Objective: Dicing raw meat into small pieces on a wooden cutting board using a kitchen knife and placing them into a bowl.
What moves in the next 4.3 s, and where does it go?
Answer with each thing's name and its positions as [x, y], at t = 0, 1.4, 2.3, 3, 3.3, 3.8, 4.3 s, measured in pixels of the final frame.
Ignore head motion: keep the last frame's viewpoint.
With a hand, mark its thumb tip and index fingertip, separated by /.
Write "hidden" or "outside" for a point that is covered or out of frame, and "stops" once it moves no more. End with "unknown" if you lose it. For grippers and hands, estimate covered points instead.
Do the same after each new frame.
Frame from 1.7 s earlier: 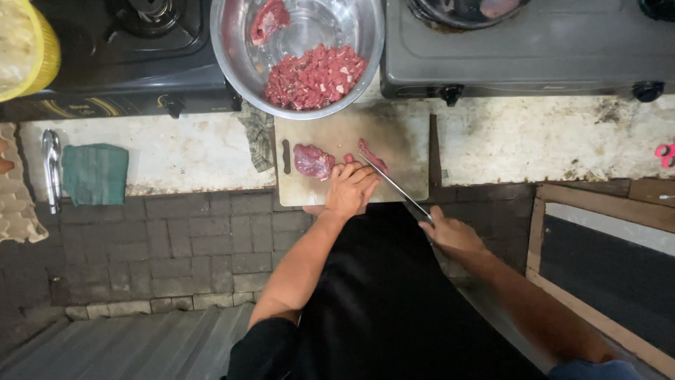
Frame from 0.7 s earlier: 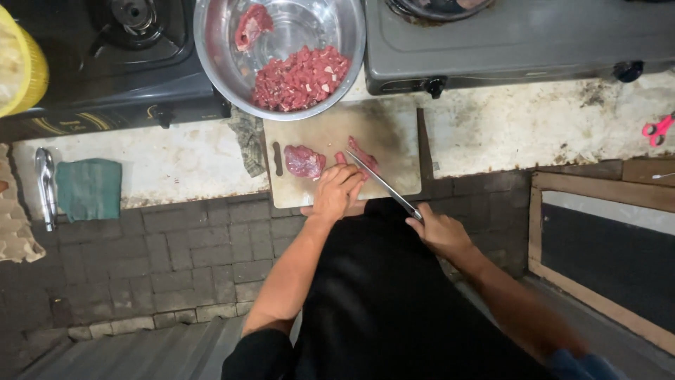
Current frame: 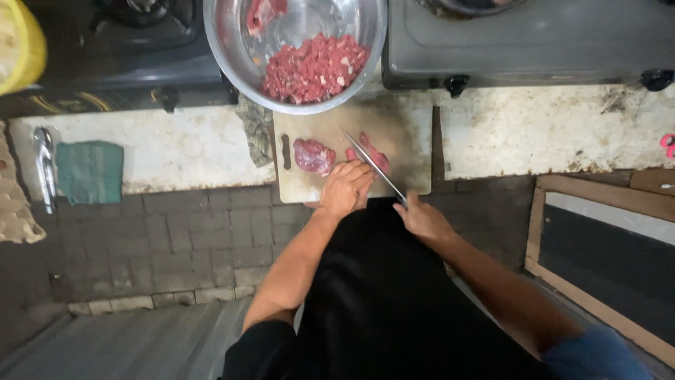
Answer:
kitchen knife: [382, 174] [389, 187] [415, 187] [411, 183] [410, 182] [404, 192] [409, 187]
red raw meat strips: [365, 157] [366, 163] [376, 172] [367, 165] [372, 163] stops
left hand: [373, 179]/[374, 176] [365, 191]/[372, 185] [379, 169]/[394, 157] [367, 186]/[365, 162] [378, 170]/[371, 159] [373, 185]/[366, 156] [372, 184]/[371, 162]
right hand: [395, 208]/[408, 205] [403, 221]/[415, 214] [417, 223]/[427, 230] [415, 221]/[425, 225] [416, 219]/[426, 224] [414, 228]/[422, 225] [417, 222]/[425, 221]

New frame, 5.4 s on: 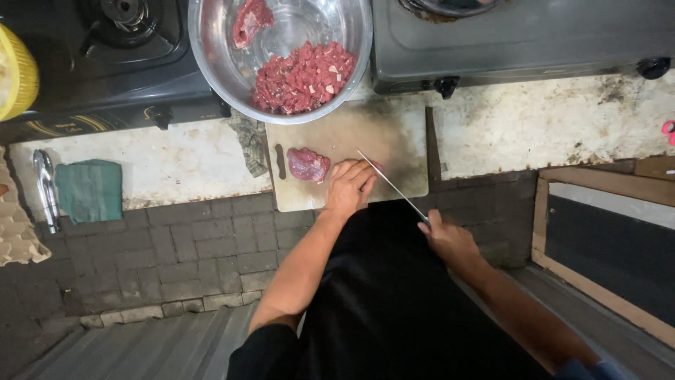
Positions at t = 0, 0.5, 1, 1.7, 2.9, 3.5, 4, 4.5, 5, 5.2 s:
kitchen knife: [400, 192] [383, 171] [391, 186] [378, 171] [371, 170] [383, 192] [360, 169] [377, 165] [393, 153] [393, 145]
small clump of meat bits: hidden hidden hidden hidden hidden hidden hidden [362, 147] [373, 131] [371, 123]
left hand: [377, 175]/[378, 171] [378, 177]/[378, 174] [374, 180]/[375, 177] [377, 180]/[376, 176] [369, 183]/[370, 179] [365, 186]/[365, 185] stops
right hand: [419, 226]/[431, 223] [399, 204]/[413, 192] [408, 227]/[420, 222] [393, 212]/[407, 203] [384, 212]/[397, 202] [398, 238]/[409, 233] [378, 210]/[389, 201] [404, 203]/[413, 189] [416, 195]/[426, 178] [420, 184]/[427, 167]

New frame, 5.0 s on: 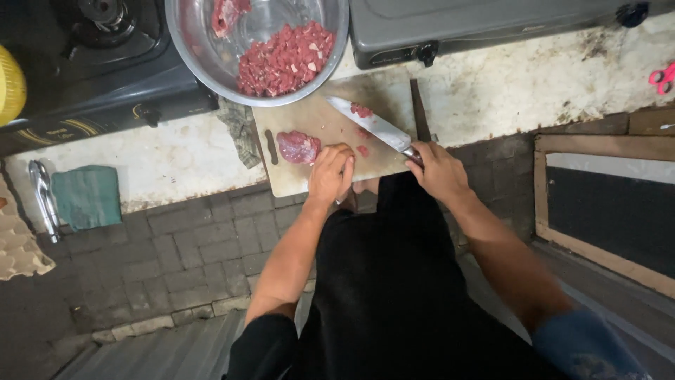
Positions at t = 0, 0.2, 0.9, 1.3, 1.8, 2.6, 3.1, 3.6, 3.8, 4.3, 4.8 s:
kitchen knife: [382, 130] [382, 123] [400, 94] [400, 94] [400, 94] [400, 94] [400, 94] [400, 94] [400, 94] [373, 133] [402, 142]
red raw meat strips: hidden hidden hidden hidden [352, 142] [359, 164] [360, 162] [359, 173] [359, 178] [358, 199] [358, 199]
small clump of meat bits: [361, 111] [357, 104] [361, 98] [361, 98] [361, 98] [361, 98] [361, 98] [361, 98] [361, 98] [361, 98] [372, 126]
left hand: [352, 157]/[355, 156] [351, 157]/[353, 155] [356, 151]/[355, 143] [340, 136]/[337, 127] [365, 158]/[354, 145] [367, 176]/[358, 168] [369, 174]/[360, 167] [362, 137]/[360, 125] [368, 136]/[370, 124] [424, 257]/[419, 257] [349, 193]/[342, 179]
right hand: [407, 163]/[415, 146] [410, 154]/[415, 135] [402, 229]/[398, 224] [354, 200]/[357, 194] [316, 141]/[318, 137] [312, 132]/[312, 129] [341, 161]/[340, 159] [392, 179]/[386, 178] [413, 163]/[416, 154] [395, 146]/[393, 134] [439, 185]/[434, 159]

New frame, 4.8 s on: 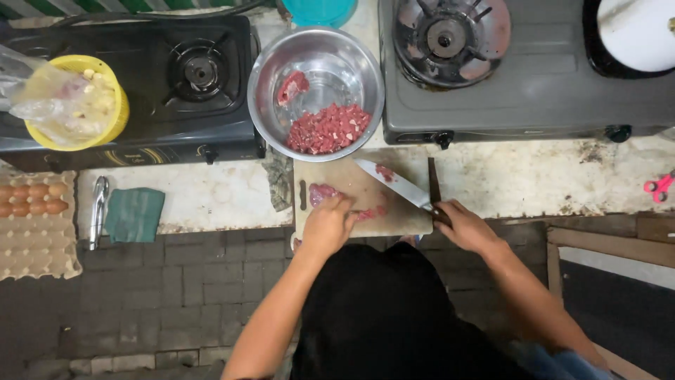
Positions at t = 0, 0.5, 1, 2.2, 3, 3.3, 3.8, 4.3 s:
kitchen knife: [409, 192] [398, 170] [421, 176] [400, 220] [390, 225] [378, 207] [383, 220] [383, 225]
red raw meat strips: [365, 213] [365, 213] [365, 213] [379, 202] hidden hidden hidden hidden
small clump of meat bits: [385, 172] hidden hidden [318, 104] stops
left hand: [358, 216]/[354, 204] [401, 184]/[405, 154] [343, 119]/[330, 96] [377, 216]/[372, 201] [376, 206]/[376, 207] [375, 209]/[377, 207] [372, 209]/[371, 209] [371, 209]/[372, 210]
right hand: [436, 225]/[434, 204] [423, 216]/[427, 194] [449, 225]/[450, 203] [420, 251]/[418, 227] [410, 265]/[405, 239] [396, 240]/[391, 217] [404, 256]/[399, 234] [402, 260]/[394, 238]

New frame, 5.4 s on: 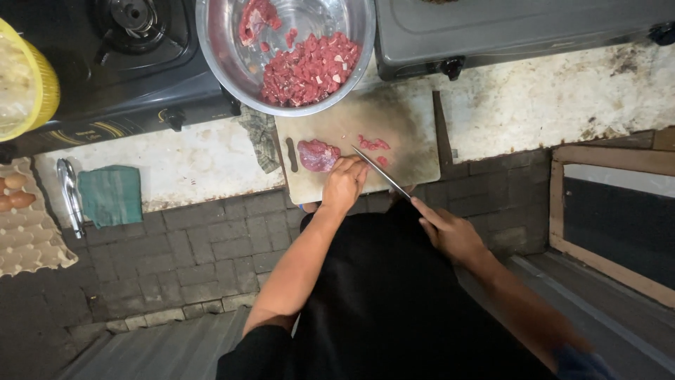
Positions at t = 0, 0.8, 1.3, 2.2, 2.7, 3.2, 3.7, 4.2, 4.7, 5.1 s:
kitchen knife: [390, 180] [363, 152] [379, 170] [359, 151] [393, 161] [410, 168] [387, 168] [343, 109] [421, 142] [408, 150]
handful of diced meat: [374, 147] [374, 147] [374, 147] [374, 147] [374, 147] [372, 149] [371, 150] [322, 85] [319, 50] hidden
left hand: [367, 167]/[367, 166] [365, 166]/[369, 167] [361, 168]/[362, 167] [363, 165]/[364, 165] [366, 159]/[369, 156] [373, 166]/[359, 128] [376, 157]/[368, 136] [338, 102]/[312, 73] [313, 68]/[317, 48] [320, 154]/[320, 148]
right hand: [422, 221]/[411, 197] [386, 187]/[377, 166] [410, 216]/[402, 192] [384, 190]/[376, 167] [420, 197]/[408, 180] [434, 203]/[431, 183] [405, 200]/[403, 178] [365, 162]/[362, 130] [437, 193]/[439, 168] [424, 200]/[429, 173]

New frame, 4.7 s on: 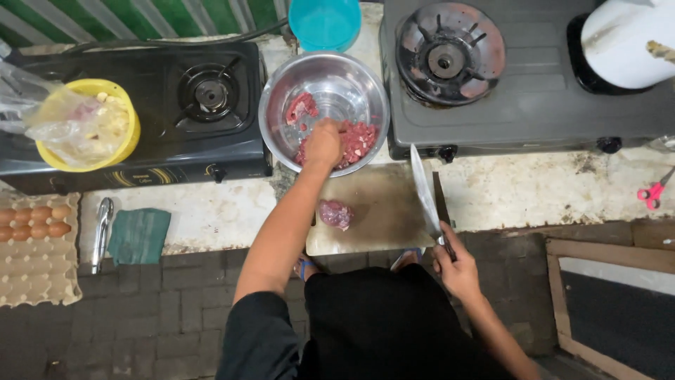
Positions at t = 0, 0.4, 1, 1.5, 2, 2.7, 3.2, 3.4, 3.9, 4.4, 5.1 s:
kitchen knife: [428, 203] [417, 210] [419, 221] [429, 221] [420, 234] [414, 229] [408, 225] [396, 211] [394, 210] [399, 217] [418, 218]
purplish raw meat chunk: [335, 214] [340, 213] [345, 218] [381, 214] stops
left hand: [341, 143]/[346, 130] [344, 204]/[344, 201] [356, 227]/[351, 212] [382, 215]/[381, 212] [393, 224]/[400, 222] [396, 218]/[397, 215] [394, 215]/[395, 213] [394, 215]/[395, 213] [395, 212]/[395, 211] [393, 210]/[393, 209] [390, 220]/[391, 216]
right hand: [443, 247]/[443, 225] [430, 254]/[435, 230] [432, 258]/[435, 237] [443, 260]/[448, 235] [436, 270]/[432, 247] [434, 267]/[428, 247] [425, 261]/[420, 241] [414, 247]/[408, 227] [409, 246]/[404, 223] [414, 256]/[410, 234] [433, 253]/[430, 231]

